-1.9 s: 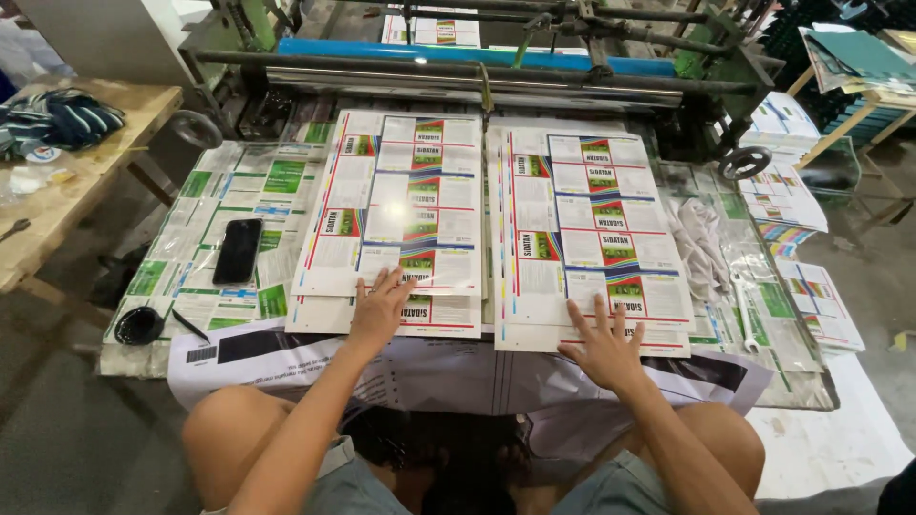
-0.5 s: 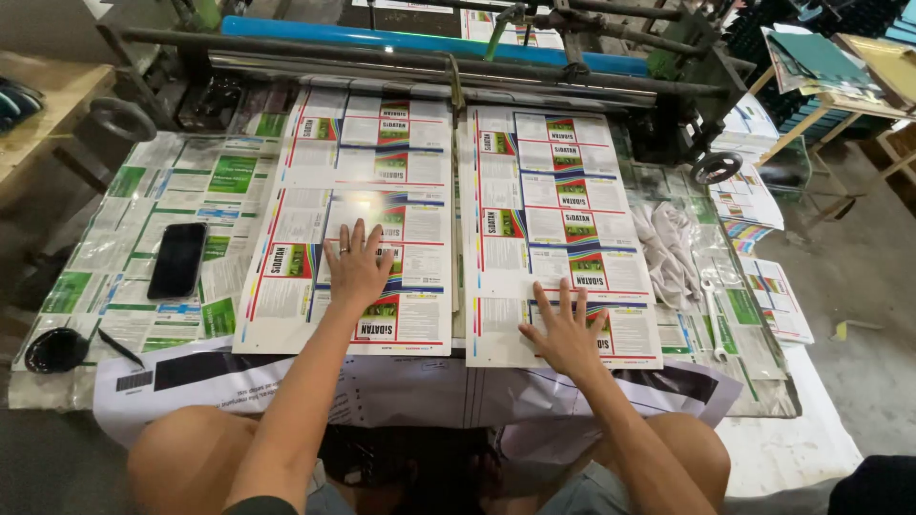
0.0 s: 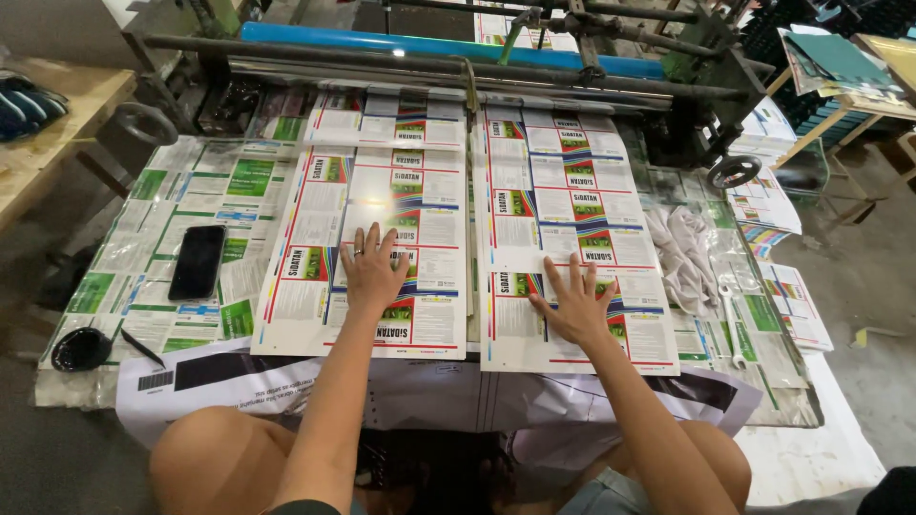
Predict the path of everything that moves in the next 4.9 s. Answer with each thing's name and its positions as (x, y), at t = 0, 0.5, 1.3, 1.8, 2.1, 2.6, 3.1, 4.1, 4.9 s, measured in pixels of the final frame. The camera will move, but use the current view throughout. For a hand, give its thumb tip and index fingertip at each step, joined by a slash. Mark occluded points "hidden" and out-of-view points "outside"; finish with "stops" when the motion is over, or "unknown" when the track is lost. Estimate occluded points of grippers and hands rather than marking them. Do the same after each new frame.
printed label sheet: (563, 183) (563, 170) (557, 156) (557, 156) hidden hidden hidden hidden hidden
printed label sheet: (372, 243) (372, 243) (357, 279) (355, 297) (376, 260) (379, 236) (382, 184) (394, 127) (394, 127)
printed label sheet: (575, 318) (575, 318) (573, 285) (576, 253) (583, 254) (586, 245) (573, 228) (568, 205) (560, 179)
left hand: (404, 256)/(391, 230) (409, 258)/(395, 230) (381, 369)/(397, 316) (376, 334)/(384, 320) (384, 345)/(394, 317) (392, 308)/(396, 284) (397, 268)/(395, 243) (405, 265)/(388, 237) (408, 265)/(392, 239)
right hand: (530, 299)/(547, 258) (530, 281)/(546, 242) (536, 387)/(531, 317) (562, 357)/(549, 352) (566, 345)/(551, 332) (539, 356)/(553, 313) (538, 360)/(556, 312) (532, 317)/(549, 276) (529, 280)/(547, 242)

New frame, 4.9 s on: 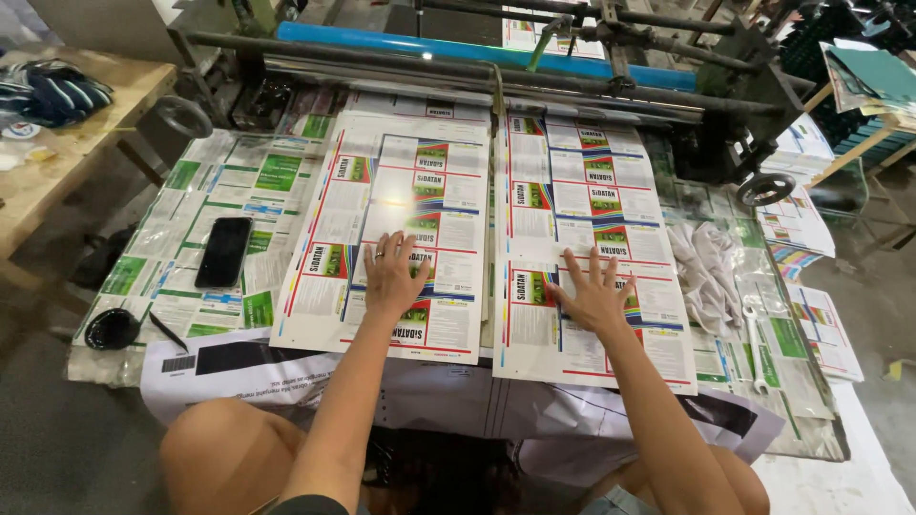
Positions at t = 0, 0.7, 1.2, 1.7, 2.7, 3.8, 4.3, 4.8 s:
printed label sheet: (585, 186) (575, 160) (575, 160) hidden hidden hidden hidden hidden
printed label sheet: (391, 236) (386, 243) (384, 268) (395, 226) (403, 177) (417, 124) (417, 124) hidden
printed label sheet: (593, 323) (581, 282) (594, 270) (593, 252) (595, 234) (587, 198) (584, 184) (583, 166)
printed label sheet: hidden hidden hidden (377, 326) (377, 326) (377, 326) (377, 326) (384, 238)
left hand: (427, 265)/(413, 238) (397, 360)/(408, 310) (390, 351)/(400, 320) (401, 320)/(405, 291) (411, 266)/(413, 241) (426, 274)/(414, 242) (428, 274)/(415, 243) (437, 300)/(417, 274)
right hand: (547, 287)/(568, 249) (532, 380)/(536, 316) (562, 354)/(557, 327) (547, 383)/(565, 333) (542, 356)/(563, 311) (544, 312)/(563, 272) (542, 286)/(561, 247) (535, 372)/(552, 307)

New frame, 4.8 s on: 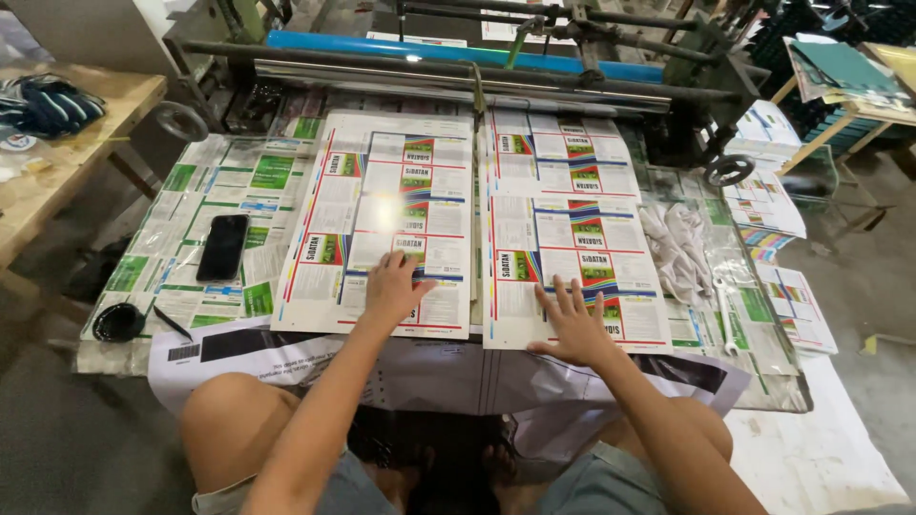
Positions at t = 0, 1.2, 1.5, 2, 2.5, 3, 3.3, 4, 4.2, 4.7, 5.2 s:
printed label sheet: (382, 222) (385, 222) (395, 200) (406, 175) (414, 150) (409, 112) (409, 112) (409, 112) hidden hidden hidden
printed label sheet: (572, 269) (581, 242) (580, 222) (583, 199) (577, 189) (562, 174) (558, 166) (566, 153) (566, 153) (566, 153) hidden
printed label sheet: hidden (376, 304) (376, 304) (376, 304) (376, 304) (376, 304) (376, 304) (376, 304) (376, 304) (392, 226) (394, 224)
printed label sheet: hidden hidden (577, 315) (577, 315) (577, 315) (577, 315) (577, 315) (577, 315) (577, 315) (579, 250) (578, 238)
left hand: (432, 283)/(413, 260) (402, 308)/(405, 286) (407, 286)/(410, 268) (412, 265)/(415, 249) (418, 237)/(420, 220) (418, 247)/(406, 230) (419, 245)/(407, 228) (426, 256)/(414, 250) (435, 325)/(425, 275) (410, 336)/(421, 299) (398, 337)/(419, 304)
right hand: (526, 345)/(540, 285) (547, 364)/(559, 319) (544, 334)/(559, 292) (541, 308)/(556, 271) (541, 316)/(558, 278) (545, 297)/(558, 261) (546, 283)/(560, 247) (537, 304)/(555, 259) (538, 367)/(550, 300) (553, 351)/(547, 308) (559, 338)/(563, 336)

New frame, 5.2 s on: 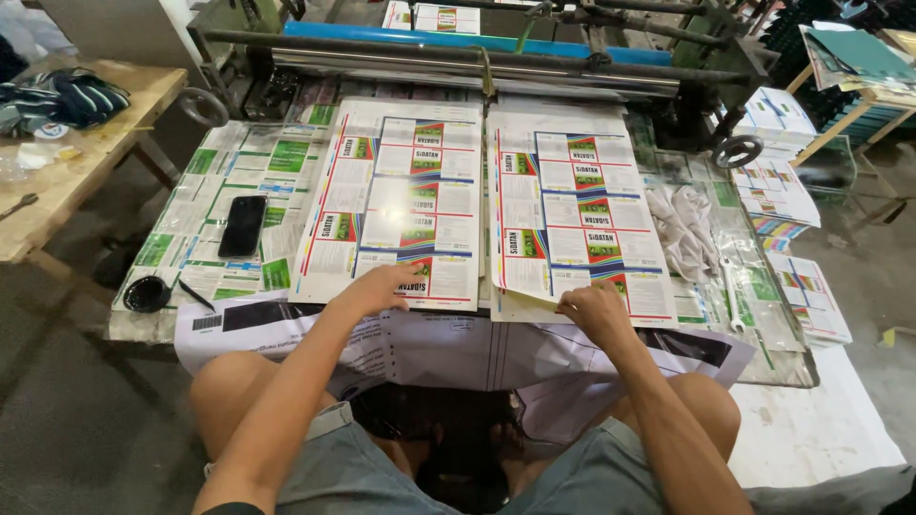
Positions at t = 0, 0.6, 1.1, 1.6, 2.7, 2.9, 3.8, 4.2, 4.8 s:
printed label sheet: (398, 200) (393, 192) (394, 173) (405, 150) (408, 100) (408, 100) hidden hidden hidden
printed label sheet: (577, 212) (579, 211) (575, 191) (576, 181) (556, 146) (555, 142) (561, 138) (559, 125) (559, 125)
printed label sheet: hidden hidden (576, 283) (576, 283) (576, 283) (576, 283) (576, 283) (576, 283) (573, 230)
left hand: (404, 311)/(424, 279) (401, 294)/(402, 280) (416, 262)/(414, 242) (418, 235)/(417, 216) (432, 214)/(416, 190) (433, 215)/(416, 191) (433, 219)/(417, 196) (432, 226)/(421, 223) (411, 322)/(425, 275)
right hand: (558, 309)/(563, 308) (565, 299)/(560, 288) (551, 304)/(563, 266) (543, 302)/(561, 264) (536, 269)/(553, 230) (536, 265)/(554, 228) (535, 247)/(554, 214) (527, 272)/(550, 230) (542, 317)/(539, 277)

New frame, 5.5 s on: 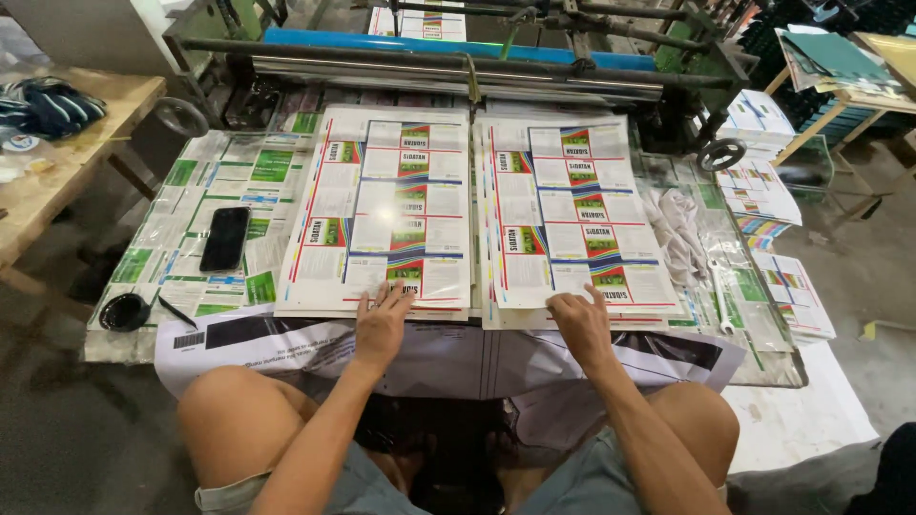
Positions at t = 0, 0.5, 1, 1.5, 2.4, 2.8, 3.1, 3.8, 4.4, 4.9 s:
printed label sheet: (385, 209) (387, 186) (397, 156) (400, 140) (405, 94) (405, 94) hidden hidden hidden hidden
printed label sheet: (574, 216) (577, 211) (572, 189) (566, 178) (553, 155) (552, 147) (549, 144) (557, 130) (557, 130) hidden
printed label sheet: hidden (377, 275) (377, 275) (377, 275) (377, 275) (377, 275) (377, 275) (385, 205) (393, 213) (387, 203)
printed label sheet: hidden (570, 293) (570, 293) (570, 293) (570, 293) (570, 293) (570, 293) (570, 293) (574, 226) (577, 213)
left hand: (402, 311)/(410, 293) (413, 275)/(417, 262) (418, 241)/(421, 230) (419, 217)/(419, 197) (429, 231)/(415, 207) (429, 229)/(414, 207) (428, 230)/(414, 208) (429, 299)/(419, 265) (398, 295)/(399, 289) (399, 299)/(410, 280)
right hand: (554, 309)/(550, 304) (545, 329)/(559, 288) (541, 315)/(558, 274) (539, 307)/(555, 267) (535, 272)/(552, 236) (532, 258)/(549, 224) (529, 243)/(546, 212) (534, 355)/(540, 283) (567, 310)/(561, 308) (557, 318)/(557, 297)

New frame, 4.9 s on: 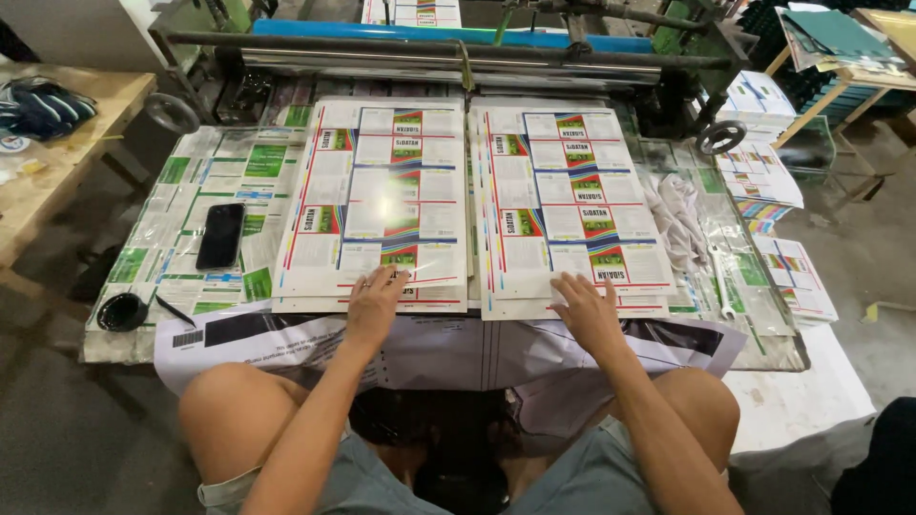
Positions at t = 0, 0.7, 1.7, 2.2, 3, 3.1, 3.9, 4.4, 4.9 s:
printed label sheet: (378, 196) (389, 151) (390, 97) (390, 97) hidden hidden hidden hidden hidden
printed label sheet: (570, 200) (572, 176) (548, 149) (530, 131) (540, 118) (542, 112) (542, 112) hidden hidden
printed label sheet: (372, 303) (372, 303) (372, 303) (372, 303) (372, 303) (372, 303) (385, 201) (388, 193) (390, 195)
printed label sheet: (572, 308) (572, 308) (572, 308) (572, 308) (572, 308) (572, 308) (569, 216) (562, 200) (561, 200)
left hand: (395, 292)/(405, 273) (410, 241)/(412, 223) (412, 206)/(402, 189) (412, 205)/(404, 188) (419, 212)/(412, 206) (423, 221)/(410, 207) (410, 309)/(418, 274) (406, 266)/(398, 266) (405, 295)/(395, 288)
right hand: (554, 306)/(554, 286) (535, 303)/(551, 261) (532, 289)/(547, 248) (524, 254)/(539, 219) (521, 245)/(542, 207) (517, 265)/(539, 222) (550, 323)/(538, 276) (563, 280)/(572, 282) (552, 290)/(566, 294)

